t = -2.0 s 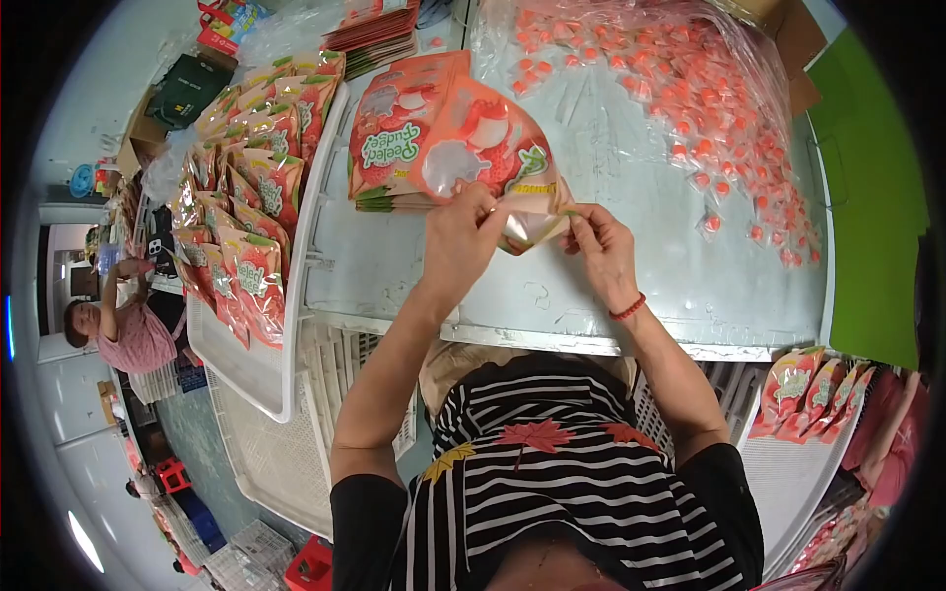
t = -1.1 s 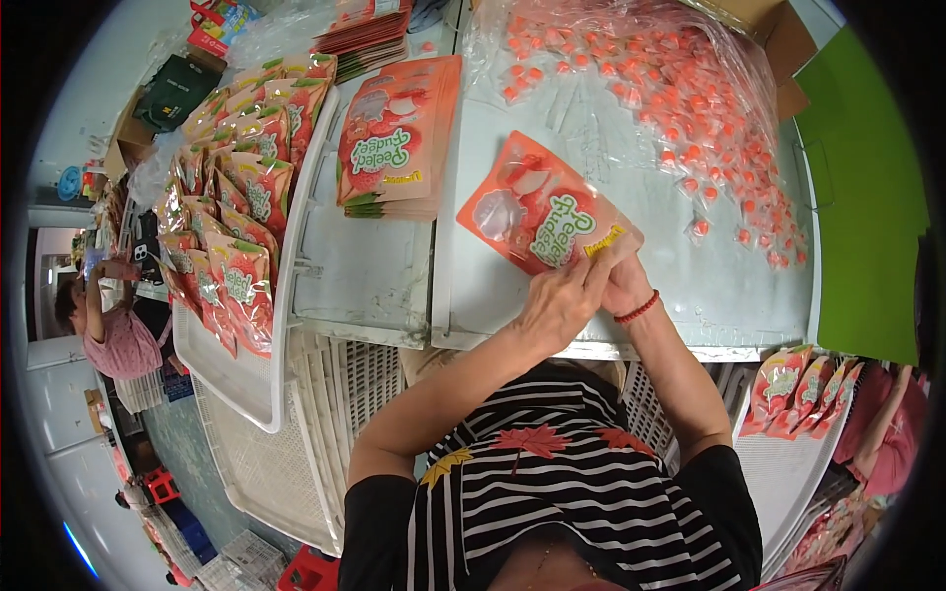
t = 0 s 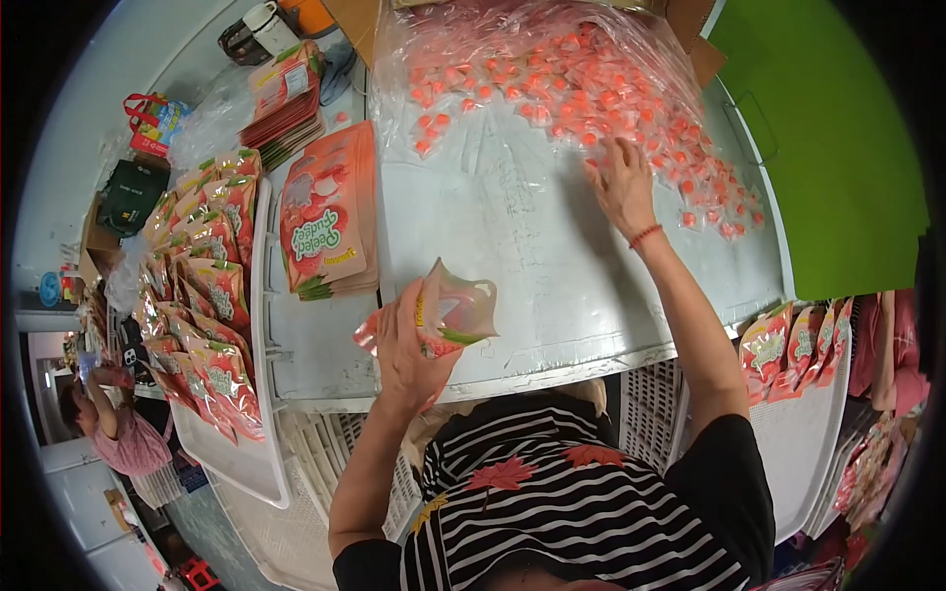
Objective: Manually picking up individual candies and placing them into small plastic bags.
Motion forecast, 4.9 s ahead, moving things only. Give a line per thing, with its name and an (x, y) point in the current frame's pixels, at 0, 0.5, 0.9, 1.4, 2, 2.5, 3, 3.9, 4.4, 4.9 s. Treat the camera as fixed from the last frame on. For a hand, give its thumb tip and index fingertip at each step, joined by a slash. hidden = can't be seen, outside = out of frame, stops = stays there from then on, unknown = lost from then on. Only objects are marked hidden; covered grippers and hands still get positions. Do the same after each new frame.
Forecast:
pink Peeled Fudge pouch: (439, 315) (369, 338) (347, 343) (360, 341) (354, 336) (351, 340) (343, 334) (339, 334) (344, 330) (345, 342)
bunch of wrapped orange candies: (616, 160) (547, 221) (546, 224) (539, 225) (460, 283) (419, 311) stops
bunch of wrapped orange candies: hidden hidden hidden hidden hidden (564, 117) (464, 287) stops
left hand: (460, 340)/(418, 279) (394, 348)/(329, 314) (373, 347)/(305, 320) (386, 346)/(317, 316) (386, 345)/(315, 317) (384, 348)/(311, 321) (374, 340)/(307, 312) (370, 345)/(303, 316) (379, 341)/(305, 314) (381, 351)/(304, 328)
right hand: (588, 159)/(601, 136) (594, 189)/(582, 182) (647, 212)/(650, 197) (520, 236)/(534, 189) (463, 265)/(471, 224) (541, 128)/(553, 108) (624, 138)/(597, 134) (508, 145)/(513, 127) (443, 257)/(443, 215) (418, 141)/(421, 114)

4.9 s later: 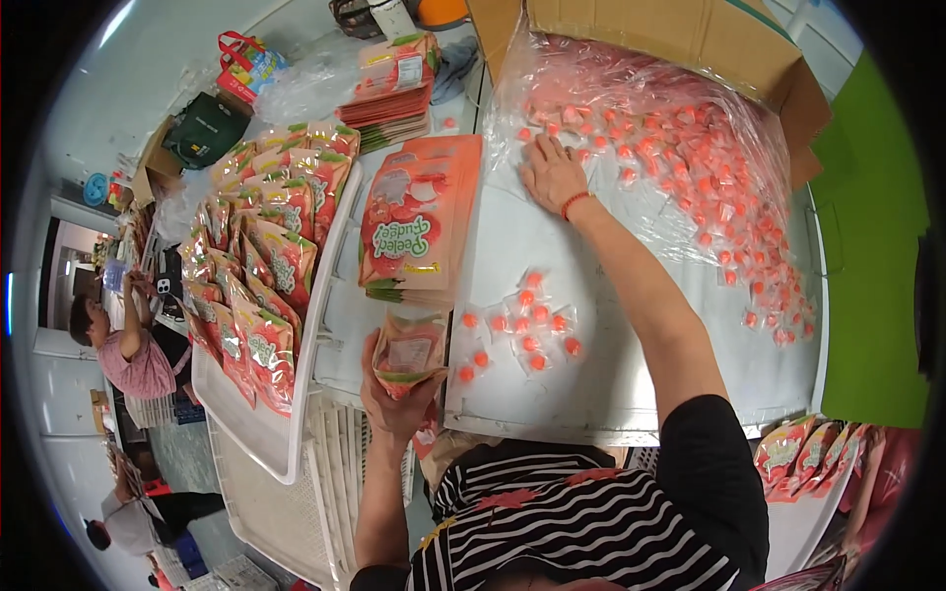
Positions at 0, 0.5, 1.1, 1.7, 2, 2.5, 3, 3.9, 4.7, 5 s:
pink Peeled Fudge pouch: (409, 356) (397, 353) (394, 356) (468, 330) (463, 320) (461, 314) (393, 333) (444, 328) (349, 328) (339, 338)
bunch of wrapped orange candies: (535, 321) (535, 321) (535, 321) (535, 321) (535, 321) (535, 321) (543, 316) (488, 312) hidden hidden
bunch of wrapped orange candies: (548, 154) (565, 208) (572, 239) (625, 230) (536, 254) (499, 292) hidden hidden hidden hidden
left hand: (442, 373)/(373, 331) (428, 374)/(366, 329) (420, 376)/(374, 341) (503, 346)/(451, 292) (514, 337)/(456, 281) (511, 335)/(446, 276) (437, 354)/(351, 319) (503, 341)/(452, 287) (398, 342)/(338, 314) (389, 351)/(328, 329)
right hand: (522, 171)/(530, 144) (626, 162)/(605, 165) (544, 269)/(544, 235) (604, 212)/(606, 229) (563, 212)/(539, 232) (526, 284)/(495, 289) (507, 354)/(512, 306) (465, 307)/(473, 293) (565, 268)/(566, 249) (500, 267)/(503, 245)

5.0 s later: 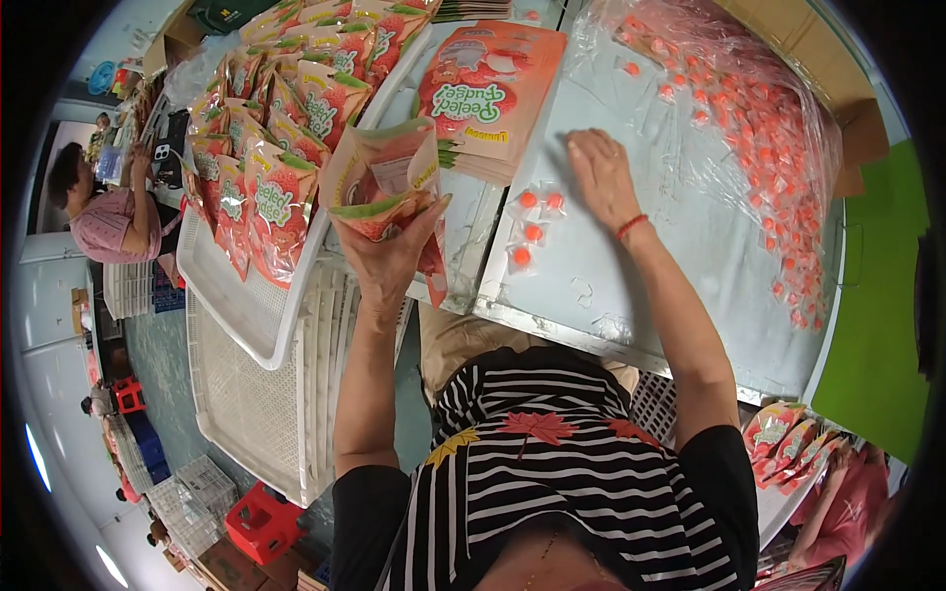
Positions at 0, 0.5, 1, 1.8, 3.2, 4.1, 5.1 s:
pink Peeled Fudge pouch: (384, 185) (413, 195) (508, 178) (545, 175) (523, 188) (570, 245) (556, 253)
bunch of wrapped orange candies: (532, 226) (521, 229) (634, 163) hidden hidden hidden hidden
left hand: (441, 210)/(372, 173) (459, 229)/(370, 179) (547, 214)/(468, 132) (583, 205)/(524, 123) (564, 237)/(445, 157) (517, 207)/(513, 183) (523, 211)/(538, 207)
right hand: (569, 156)/(573, 137) (494, 254)/(508, 203) (604, 147)/(607, 153) (602, 120)/(579, 117) (581, 211)/(583, 196) (653, 197)/(650, 209) (635, 221)/(624, 226)

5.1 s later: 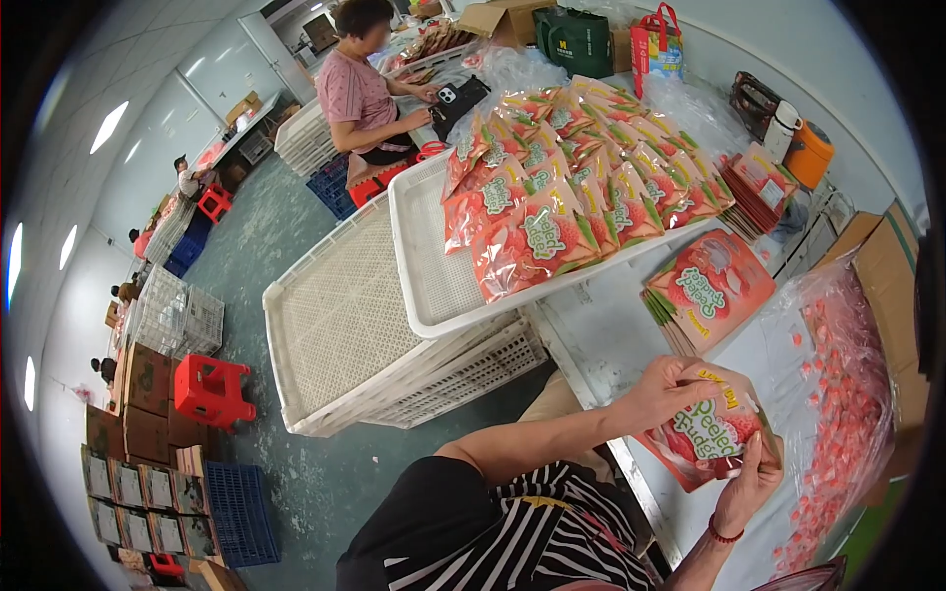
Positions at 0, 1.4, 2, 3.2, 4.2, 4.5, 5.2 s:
pink Peeled Fudge pouch: (705, 427) (638, 373) (666, 309) (522, 240) (552, 236) stops
pink Peeled Fudge pouch: (711, 287) (711, 287) (711, 287) (711, 287) (711, 287) (712, 287) (736, 331)
left hand: (713, 390)/(718, 394) (635, 332)/(635, 309) (630, 373)/(618, 299) (532, 301)/(484, 238) (663, 318)/(687, 308) (677, 311)/(691, 304) (720, 380)/(713, 367)
right hand: (755, 436)/(746, 436) (682, 399)/(694, 396) (672, 348)/(668, 333) (563, 302)/(570, 291) (622, 425)/(622, 418) (624, 421)/(622, 413) (733, 387)/(722, 385)

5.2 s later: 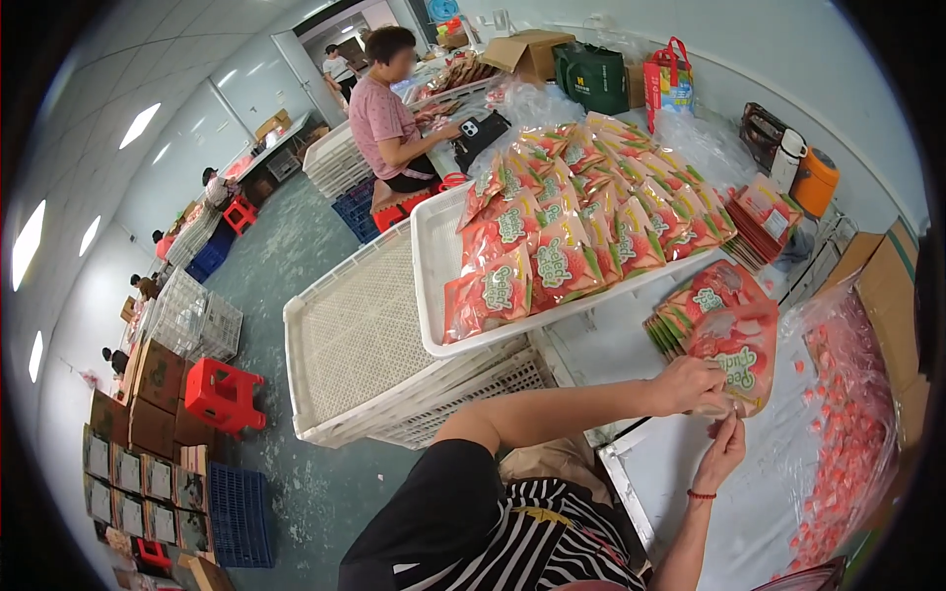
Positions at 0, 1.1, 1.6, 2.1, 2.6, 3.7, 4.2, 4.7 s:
pink Peeled Fudge pouch: (735, 358) (736, 400) (736, 439) (698, 479) (708, 485) (717, 479) (702, 443) (671, 404)
bunch of wrapped orange candies: hidden hidden hidden hidden hidden hidden (815, 483) (754, 481)
left hand: (717, 404)/(710, 392) (708, 449)/(737, 436) (709, 504)/(738, 497) (669, 541)/(735, 502) (664, 528)/(727, 489) (682, 506)/(745, 465) (668, 463)/(712, 402) (646, 432)/(670, 359)
right hand: (731, 413)/(720, 411) (721, 458)/(711, 460) (744, 476)/(741, 453) (693, 481)/(704, 458) (715, 481)/(715, 453) (703, 511)/(701, 496) (807, 466)/(828, 469) (802, 515)/(801, 497)

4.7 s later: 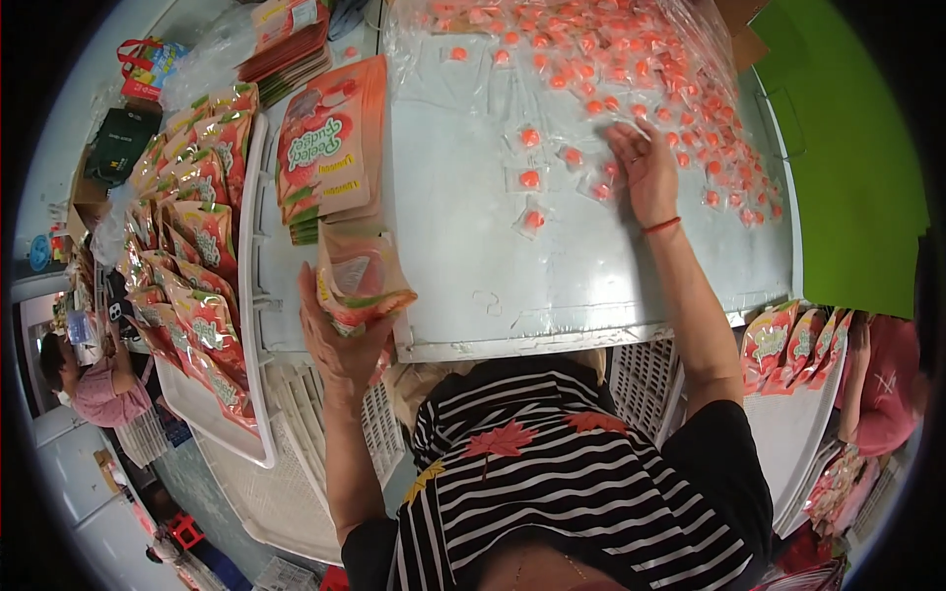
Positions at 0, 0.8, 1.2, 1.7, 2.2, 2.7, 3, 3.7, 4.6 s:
pink Peeled Fudge pouch: (359, 284) (344, 296) (342, 290) (325, 301) (328, 290) (327, 288) (322, 293) (329, 288) (337, 276)
bunch of wrapped orange candies: (559, 174) (541, 176) (478, 219) (421, 245) stops
bunch of wrapped orange candies: hidden hidden hidden (574, 77) (548, 162) (548, 162) (546, 165) (546, 163) (482, 220)
left hand: (395, 308)/(303, 268) (373, 318)/(285, 283) (379, 313)/(286, 279) (357, 323)/(270, 297) (364, 314)/(274, 280) (361, 312)/(273, 279) (358, 317)/(270, 286) (362, 312)/(279, 275) (378, 297)/(288, 260)
right hand: (654, 134)/(629, 122) (581, 153)/(572, 122) (446, 238)/(449, 193) (544, 88)/(556, 60) (675, 116)/(648, 106) (566, 144)/(561, 116) (571, 119)/(533, 122) (562, 139)/(546, 117) (626, 144)/(636, 120)

